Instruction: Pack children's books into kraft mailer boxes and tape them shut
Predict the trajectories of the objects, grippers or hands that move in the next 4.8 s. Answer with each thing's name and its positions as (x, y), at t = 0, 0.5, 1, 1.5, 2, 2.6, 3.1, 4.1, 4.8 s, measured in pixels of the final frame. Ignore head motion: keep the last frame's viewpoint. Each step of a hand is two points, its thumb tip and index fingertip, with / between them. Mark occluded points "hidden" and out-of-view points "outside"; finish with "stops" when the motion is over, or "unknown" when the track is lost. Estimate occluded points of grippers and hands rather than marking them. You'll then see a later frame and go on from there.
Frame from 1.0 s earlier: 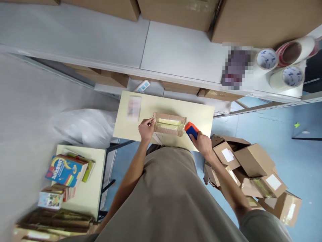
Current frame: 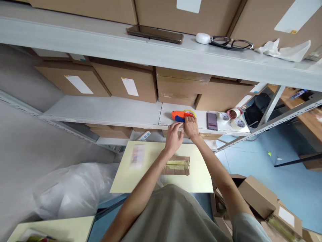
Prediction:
small kraft mailer box: (176, 165) (177, 165) (176, 164) (170, 160) (170, 162) (171, 159) (169, 166) stops
left hand: (181, 131)/(184, 123) (162, 165)/(161, 161) (164, 162)/(164, 166) (155, 172)/(157, 168) (157, 162)/(158, 157) (156, 161)/(153, 161) (158, 170)/(153, 165) (135, 164)/(133, 161) unknown
right hand: (185, 121)/(185, 118) (188, 159)/(192, 156) (187, 163)/(188, 166) (182, 173)/(180, 174) (183, 164)/(181, 164) (184, 169)/(182, 169) (181, 166)/(184, 166) (145, 159)/(150, 150) (133, 158)/(135, 158)

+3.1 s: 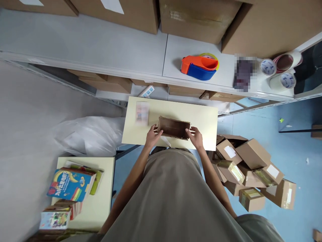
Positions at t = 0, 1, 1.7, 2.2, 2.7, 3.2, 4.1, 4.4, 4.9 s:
small pink wrapped book: (142, 113) (142, 113) (135, 113) (142, 130) (180, 144) (181, 136) (171, 127) hidden hidden
left hand: (163, 130)/(157, 124) (138, 121)/(136, 119) unknown
right hand: (188, 129)/(189, 129) (147, 119)/(152, 110) (134, 116)/(137, 116) (151, 129)/(150, 128) (180, 139)/(179, 137) (185, 136)/(182, 130) (186, 131)/(188, 123) (182, 125)/(187, 119) (185, 128)/(186, 128)

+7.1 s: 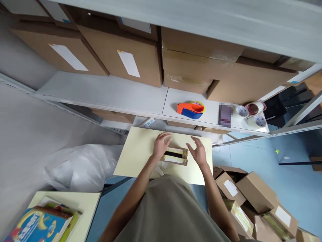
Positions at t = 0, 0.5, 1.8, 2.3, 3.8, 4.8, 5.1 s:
orange and blue tape dispenser: (191, 110) (190, 109) (158, 153) (160, 170) (153, 157) (191, 161) (200, 161)
left hand: (171, 139)/(171, 136) (175, 122)/(177, 119) (120, 158)/(125, 157) (143, 157)/(149, 158) (162, 159)/(159, 148) (164, 161)/(167, 151) (164, 160)/(165, 151)
right hand: (188, 144)/(189, 137) (187, 114)/(191, 109) (153, 165)/(159, 155) (156, 174)/(169, 172) (144, 158)/(163, 161) (185, 162)/(200, 165) (195, 162)/(204, 164)

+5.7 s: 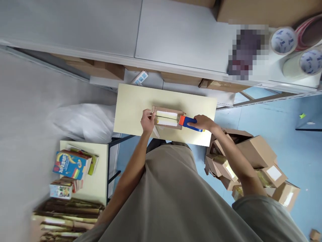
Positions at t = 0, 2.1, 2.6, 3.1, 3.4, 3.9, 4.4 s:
small kraft mailer box: (168, 118) (167, 120) (151, 117) (126, 132) (135, 134) (186, 118) (218, 121)
orange and blue tape dispenser: (191, 123) (189, 120) (179, 117) (151, 125) (155, 123) (207, 116) (242, 124)
left hand: (153, 112)/(152, 111) (154, 113)/(154, 115) (135, 112)/(138, 113) (112, 128)/(115, 130) (120, 134)/(123, 135) (173, 113)/(173, 117) (204, 112)/(202, 115)
right hand: (187, 124)/(194, 125) (187, 116)/(188, 123) (175, 118)/(179, 124) (147, 126)/(154, 130) (153, 124)/(159, 126) (206, 115)/(206, 118) (243, 123)/(236, 125)

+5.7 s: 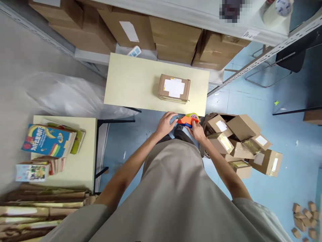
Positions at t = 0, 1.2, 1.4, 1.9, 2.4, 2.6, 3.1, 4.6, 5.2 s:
small kraft mailer box: (174, 89) (174, 89) (174, 89) (174, 89) (174, 89) (174, 89) (174, 89) (175, 83) (177, 82)
orange and blue tape dispenser: (188, 120) (197, 122) (201, 120) (204, 119) (205, 111) (203, 111) (205, 111) (201, 103) (192, 101)
left hand: (176, 119)/(179, 116) (188, 124)/(190, 121) (192, 122)/(193, 119) (192, 117)/(191, 118) (185, 106)/(185, 107) (184, 105)/(184, 106) (180, 103)/(180, 105) (184, 91)/(178, 91) (186, 82)/(166, 84)
right hand: (184, 126)/(189, 125) (195, 127)/(197, 122) (199, 126)/(200, 121) (205, 124)/(206, 116) (206, 115)/(209, 108) (204, 115)/(207, 108) (204, 114)/(208, 110) (198, 107)/(201, 104) (193, 105)/(192, 104)

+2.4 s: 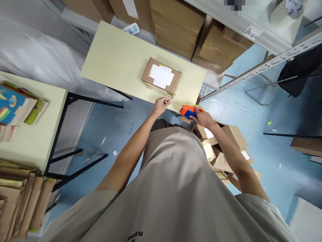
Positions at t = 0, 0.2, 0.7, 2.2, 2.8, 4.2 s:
small kraft mailer box: (162, 77) (162, 77) (162, 77) (164, 73) (167, 73) (165, 78)
orange and blue tape dispenser: (191, 112) (188, 111) (190, 112) (189, 103) (181, 99) (174, 99)
left hand: (171, 102)/(171, 103) (169, 100)/(169, 101) (166, 98)/(165, 99) (172, 85)/(167, 84) (178, 76)/(154, 72) (182, 86)/(168, 72)
right hand: (190, 116)/(196, 110) (187, 116)/(193, 109) (188, 115)/(194, 112) (185, 107)/(189, 104) (180, 103)/(180, 101) (171, 102)/(169, 101)

